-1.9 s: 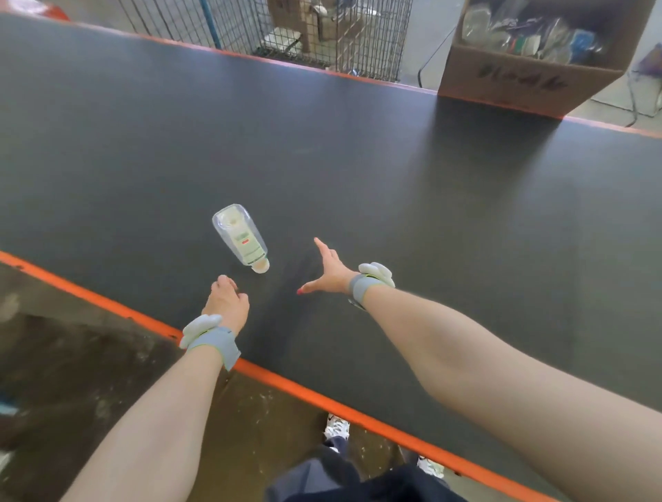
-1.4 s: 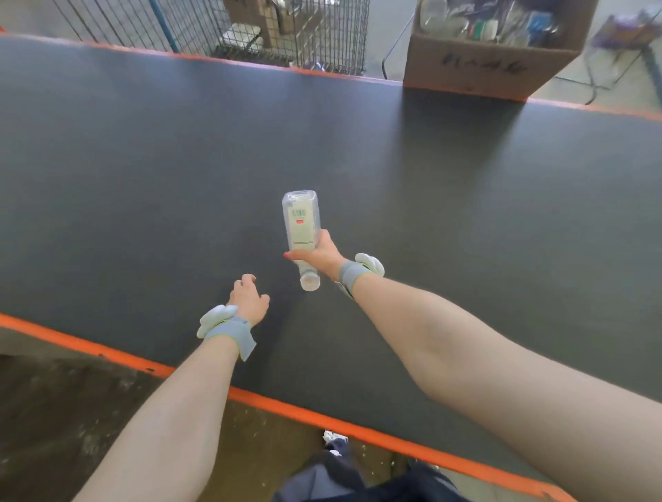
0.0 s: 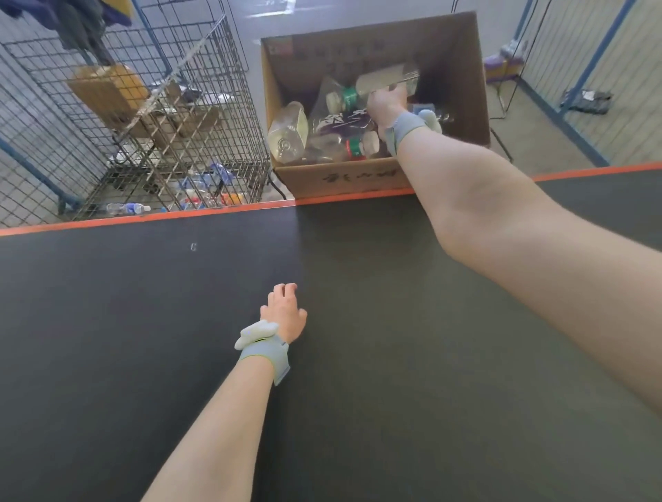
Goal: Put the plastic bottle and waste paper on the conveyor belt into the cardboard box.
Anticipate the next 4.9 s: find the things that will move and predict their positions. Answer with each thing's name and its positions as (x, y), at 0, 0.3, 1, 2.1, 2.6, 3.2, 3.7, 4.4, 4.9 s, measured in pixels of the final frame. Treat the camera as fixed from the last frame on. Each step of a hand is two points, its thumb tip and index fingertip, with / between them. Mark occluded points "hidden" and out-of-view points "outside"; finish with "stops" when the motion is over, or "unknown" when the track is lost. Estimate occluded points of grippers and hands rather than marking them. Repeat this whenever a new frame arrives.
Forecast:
left hand: (298, 305)/(292, 284) (304, 337)/(289, 307) outside outside outside outside outside outside outside

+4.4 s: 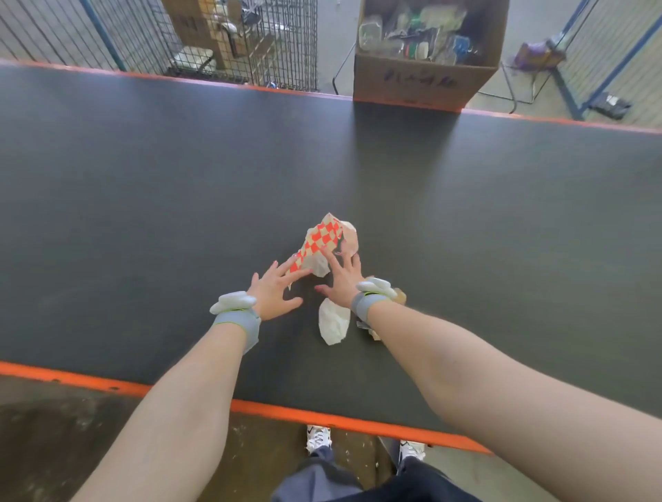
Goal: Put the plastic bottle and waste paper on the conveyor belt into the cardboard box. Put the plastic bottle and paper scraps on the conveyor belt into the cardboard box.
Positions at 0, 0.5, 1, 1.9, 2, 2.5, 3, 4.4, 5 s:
small clear bottle with white cap: hidden (7, 258) (7, 258) (284, 235) (316, 212) (409, 61) (432, 9) (418, 26) (418, 26)
red checkered paper wrapper: (322, 240) (419, 244) (419, 244) hidden hidden hidden hidden hidden hidden
left hand: (300, 299)/(310, 269) (267, 301)/(265, 268) (223, 313)/(219, 279) (280, 280)/(259, 248) (302, 258)/(273, 231) (384, 87)/(369, 95) (420, 47)/(399, 30) (364, 306)/(356, 272) (280, 292)/(276, 268)
right hand: (319, 287)/(324, 247) (322, 283)/(333, 248) (320, 307)/(330, 291) (337, 282)/(339, 250) (349, 268)/(353, 237) (402, 151)/(411, 128) (407, 97)/(417, 75) (422, 300)/(435, 269) (366, 304)/(378, 287)

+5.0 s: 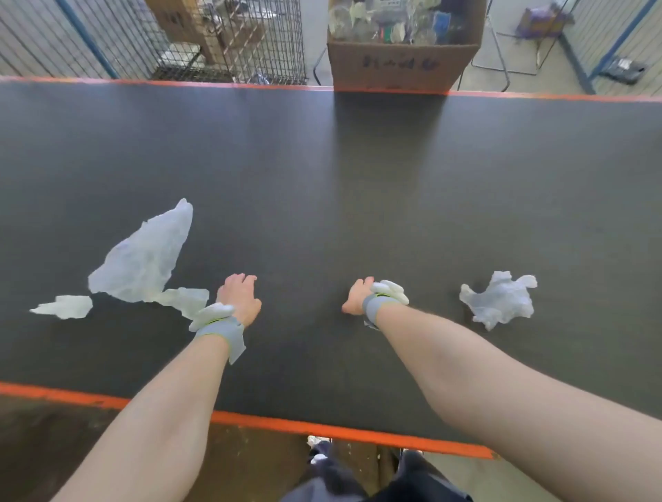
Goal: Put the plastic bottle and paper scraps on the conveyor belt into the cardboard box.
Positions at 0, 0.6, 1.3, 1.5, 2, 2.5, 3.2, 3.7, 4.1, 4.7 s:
green-label plastic bottle: hidden hidden hidden hidden hidden hidden outside outside outside (196, 308)
translucent plastic bag: (145, 259) (256, 266) (348, 237) (361, 241) (361, 241) (361, 241) hidden hidden hidden hidden
translucent disposable glove: hidden hidden hidden hidden hidden outside outside outside (239, 305) (368, 296)
left hand: (255, 300)/(252, 275) (261, 321)/(248, 282) (273, 303)/(264, 272) (255, 302)/(237, 266) (226, 319)/(211, 288) (255, 303)/(259, 268) (198, 321)/(180, 283) (189, 332)/(175, 297) (217, 322)/(209, 291) (152, 318)/(147, 285)
right hand: (346, 307)/(360, 288) (273, 306)/(259, 253) (337, 276)/(340, 245) (299, 297)/(298, 253) (258, 320)/(258, 271) (285, 294)/(283, 254) (283, 296)/(274, 264) (240, 313)/(231, 268) (266, 300)/(260, 276) (204, 308)/(216, 272)

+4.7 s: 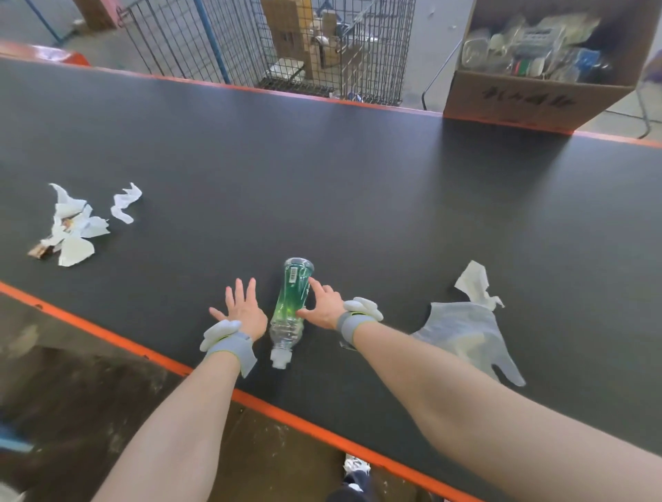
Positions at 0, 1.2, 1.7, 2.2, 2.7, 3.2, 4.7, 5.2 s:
green-label plastic bottle: (291, 309) (338, 283) (368, 271) (383, 273) (363, 291) (379, 296) (589, 39) (595, 41)
crumpled white and brown paper: (72, 234) (233, 286) (321, 288) (366, 317) (467, 326) (467, 326) hidden hidden
crumpled white and green paper: hidden (65, 191) (65, 191) (65, 191) (253, 259) (319, 267) (638, 325) hidden
left hand: (250, 309)/(249, 277) (245, 311)/(237, 281) (325, 305)/(320, 265) (338, 331)/(323, 288) (288, 306)/(273, 260) (313, 289)/(310, 285) (459, 171)/(448, 156) (455, 175)/(442, 162)
right hand: (297, 311)/(311, 277) (330, 291)/(324, 251) (356, 276)/(359, 237) (371, 285)/(373, 248) (351, 293)/(354, 254) (365, 297)/(374, 257) (588, 25)/(616, 20) (560, 46)/(595, 39)

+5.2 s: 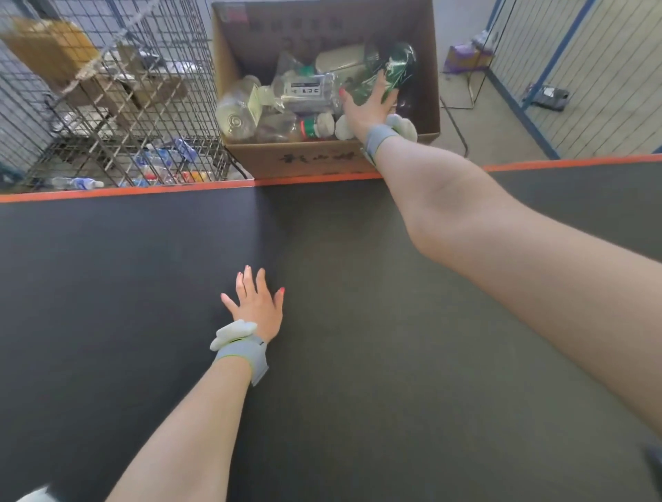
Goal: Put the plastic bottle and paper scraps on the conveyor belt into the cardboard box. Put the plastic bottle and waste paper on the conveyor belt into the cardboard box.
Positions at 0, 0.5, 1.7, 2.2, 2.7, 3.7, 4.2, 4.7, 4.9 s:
green-label plastic bottle: (378, 87) (385, 103) stops
clear bottle with red label: hidden outside outside (242, 174) (265, 60) (279, 59) stops
left hand: (277, 288)/(257, 270) (254, 405)/(230, 367) outside (252, 156)/(227, 174) (288, 63)/(266, 69) (293, 167)/(281, 140) (245, 452)/(236, 398) outside outside
right hand: (341, 97)/(378, 80) (333, 232)/(371, 196) outside/(364, 438) (344, 298)/(358, 249) (317, 210)/(330, 173) (310, 228)/(329, 186) (323, 405)/(345, 342) outside outside

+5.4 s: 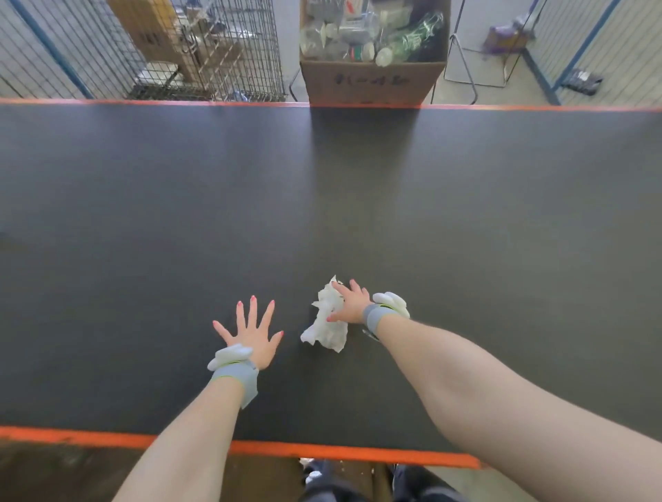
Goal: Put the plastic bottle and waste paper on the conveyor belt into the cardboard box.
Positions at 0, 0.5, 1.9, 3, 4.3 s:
clear bottle with blue label: hidden hidden hidden (68, 286) (322, 148)
white tissue with green wrapper: (328, 317) (333, 309) (470, 290) hidden hidden
clear disposable glove: hidden outside (234, 284) (353, 270) (353, 270)
left hand: (279, 329)/(269, 301) (242, 345)/(231, 317) (204, 335)/(223, 294) (170, 338)/(147, 306) (271, 221)/(263, 195)
right hand: (327, 320)/(335, 282) (325, 301)/(319, 281) (271, 300)/(268, 292) (263, 315)/(256, 280) (310, 168)/(337, 156)

